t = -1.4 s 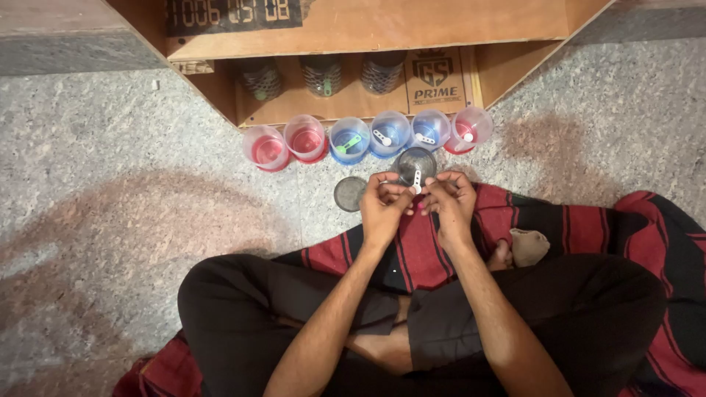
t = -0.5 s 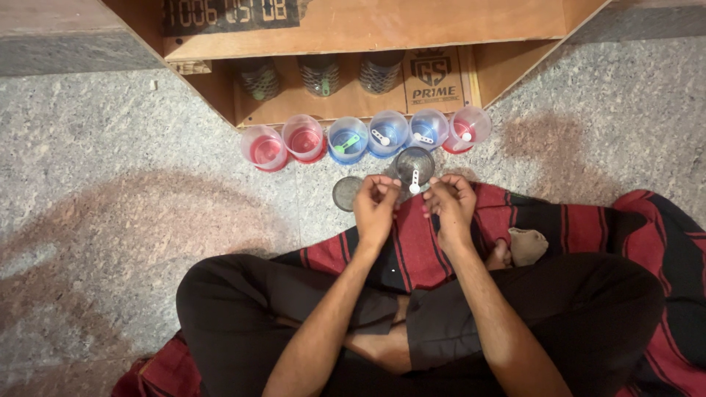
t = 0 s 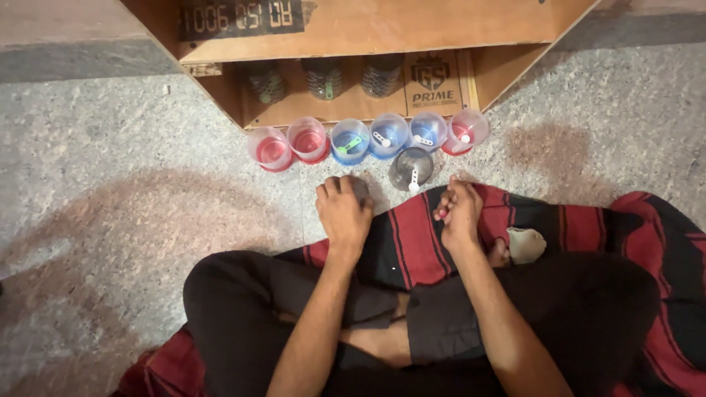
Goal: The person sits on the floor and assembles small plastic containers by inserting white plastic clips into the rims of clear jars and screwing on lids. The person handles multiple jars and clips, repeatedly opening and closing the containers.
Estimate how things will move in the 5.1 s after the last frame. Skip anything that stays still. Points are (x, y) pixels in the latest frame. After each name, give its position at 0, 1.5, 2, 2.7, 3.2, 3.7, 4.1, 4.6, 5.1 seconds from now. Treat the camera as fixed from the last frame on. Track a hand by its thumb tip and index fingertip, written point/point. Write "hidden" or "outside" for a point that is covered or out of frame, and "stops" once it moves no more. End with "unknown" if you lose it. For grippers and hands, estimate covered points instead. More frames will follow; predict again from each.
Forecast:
smoky gray clear jar: (411, 170) (411, 170) (411, 170) (411, 170) (411, 170) (407, 173) (406, 174) (400, 176) (385, 185)
round gray lid: (356, 190) (347, 204) (350, 208) (346, 203) (340, 203) (340, 204) (328, 209) stops
white plastic clip: (414, 180) (414, 180) (414, 180) (414, 180) (414, 180) (414, 180) (405, 181) (400, 184) (376, 193)
left hand: (369, 199)/(349, 180) (352, 211)/(336, 173) (348, 207)/(328, 169) (352, 206)/(349, 181) (355, 201)/(347, 177) (360, 200)/(352, 178) (385, 204)/(379, 181) (394, 210)/(376, 169) (392, 203)/(366, 164)
right hand: (453, 178)/(452, 188) (439, 205)/(431, 169) (442, 204)/(441, 164) (430, 206)/(430, 165) (430, 199)/(434, 166) (409, 197)/(435, 164) (407, 201)/(428, 162) (418, 199)/(424, 168) (424, 187)/(426, 170)

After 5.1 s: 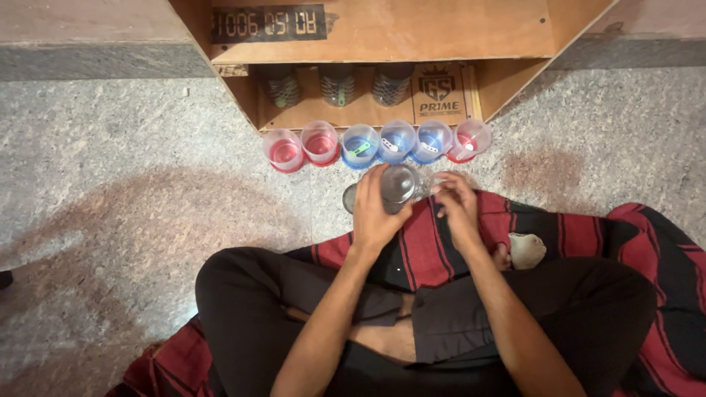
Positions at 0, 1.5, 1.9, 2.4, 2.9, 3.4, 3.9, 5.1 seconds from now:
smoky gray clear jar: (402, 185) (415, 179) (406, 184) (407, 182) stops
round gray lid: (350, 198) (350, 198) (350, 198) hidden hidden hidden hidden (366, 195)
white plastic clip: (398, 187) (368, 179) (379, 184) (404, 183) (405, 186) (408, 185) (410, 184) (425, 181)
left hand: (407, 203)/(385, 164) (365, 189)/(369, 172) (370, 183)/(365, 170) (386, 184)/(384, 177) (386, 181)/(384, 179) (381, 181)/(381, 181) (378, 180)/(381, 183) (357, 203)/(372, 208)
right hand: (436, 190)/(438, 174) (402, 207)/(424, 168) (396, 213)/(423, 166) (419, 200)/(439, 170) (419, 196)/(436, 172) (422, 195)/(435, 172) (425, 192)/(437, 172) (386, 247)/(377, 206)

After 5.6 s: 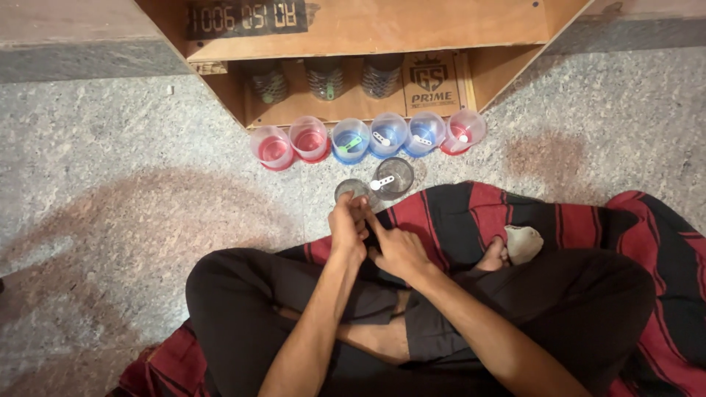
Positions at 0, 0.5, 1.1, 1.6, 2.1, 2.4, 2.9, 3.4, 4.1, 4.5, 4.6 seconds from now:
round gray lid: (351, 192) (352, 191) (353, 191) (365, 180) (359, 180) stops
white plastic clip: (382, 183) (382, 183) (382, 183) (382, 183) (382, 183) (382, 183) (403, 193) (389, 183) (400, 171) (406, 172) (410, 172)
left hand: (348, 193)/(363, 201) (340, 189)/(368, 196) (320, 188)/(363, 196) (317, 180)/(358, 194) (347, 180)/(355, 180) (371, 212)/(381, 200) (381, 204)/(385, 194) (377, 185)/(382, 177) (390, 186)/(386, 174) (396, 187)/(391, 174) (400, 186)/(395, 173)
right hand: (372, 251)/(367, 199) (369, 250)/(369, 197) (375, 250)/(363, 200) (368, 247)/(367, 211) (372, 250)/(368, 205) (371, 250)/(373, 223) (369, 253)/(373, 229) (373, 239)/(372, 216) (412, 205)/(409, 205) (408, 207)/(405, 206) (407, 207)/(403, 206)

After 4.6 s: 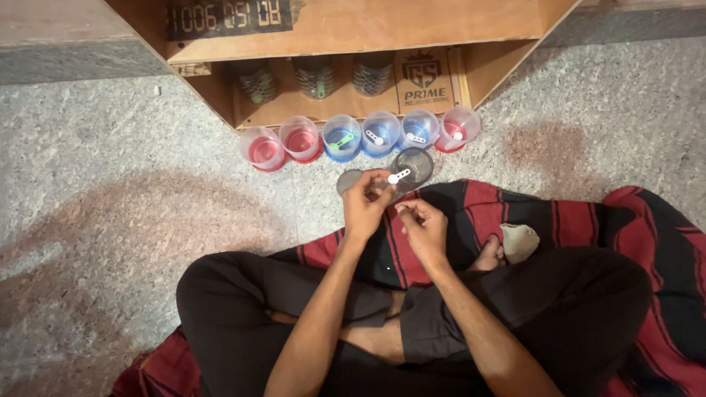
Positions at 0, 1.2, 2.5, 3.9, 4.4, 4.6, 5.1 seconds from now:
round gray lid: (347, 182) (347, 182) (347, 182) (347, 182) (347, 182) (347, 182) (374, 275)
left hand: (394, 187)/(388, 173) (398, 185)/(392, 171) (390, 189)/(382, 167) (318, 186)/(309, 170) (347, 209)/(345, 202) (349, 213)/(344, 204) (352, 213)/(342, 199)
right hand: (401, 208)/(397, 207) (398, 209)/(394, 207) (399, 210)/(395, 207) (375, 240)/(371, 206) (376, 240)/(374, 215) (375, 244)/(385, 240) (369, 289)/(368, 255)

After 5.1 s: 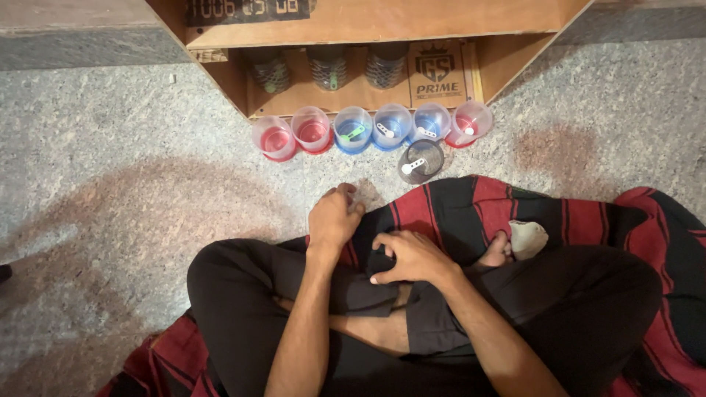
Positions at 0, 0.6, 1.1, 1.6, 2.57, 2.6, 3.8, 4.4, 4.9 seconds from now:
round gray lid: (382, 265) (369, 214) (374, 190) (371, 180) (453, 240) (453, 240) (398, 228) (373, 194) (371, 196)
left hand: (361, 205)/(351, 191) (347, 192)/(341, 180) (366, 201)/(354, 186) (359, 182)/(347, 178) (330, 173)/(330, 171) (331, 173)/(332, 171) (366, 196)/(362, 191) (359, 197)/(360, 183) (366, 208)/(370, 200)
right hand: (376, 280)/(376, 247) (365, 222)/(380, 204) (379, 204)/(384, 190) (377, 221)/(381, 191) (369, 229)/(379, 198) (369, 230)/(379, 198) (398, 215)/(400, 218) (388, 211)/(388, 202) (383, 229)/(391, 186)

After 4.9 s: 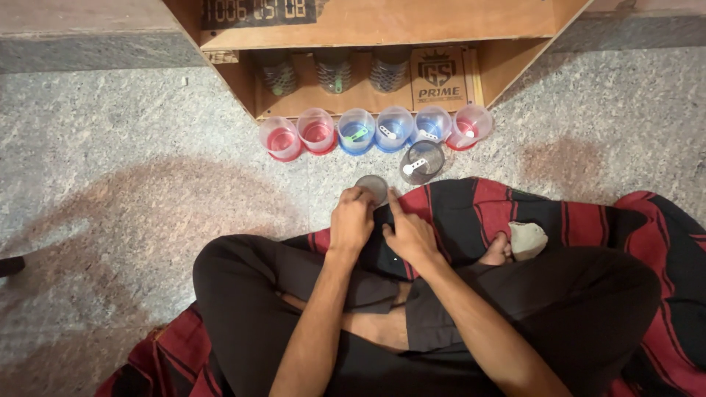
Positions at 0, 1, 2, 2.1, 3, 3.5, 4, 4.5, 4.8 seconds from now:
round gray lid: (372, 190) (408, 202) stops
white plastic clip: (414, 167) (414, 167) (414, 167) (414, 167) (392, 163) (426, 179) (440, 168) (437, 170) (438, 174)
left hand: (368, 207)/(372, 199) (320, 184)/(313, 176) (387, 198)/(393, 183) (388, 197)/(397, 181) (389, 181)/(391, 171) (414, 186)/(422, 180) (404, 176)/(405, 166) stops
right hand: (385, 228)/(392, 185) (388, 224)/(388, 187) (422, 211)/(426, 205) (432, 211)/(443, 198) (419, 202)/(420, 197) (434, 197)/(429, 199) (446, 186)/(441, 191) stops

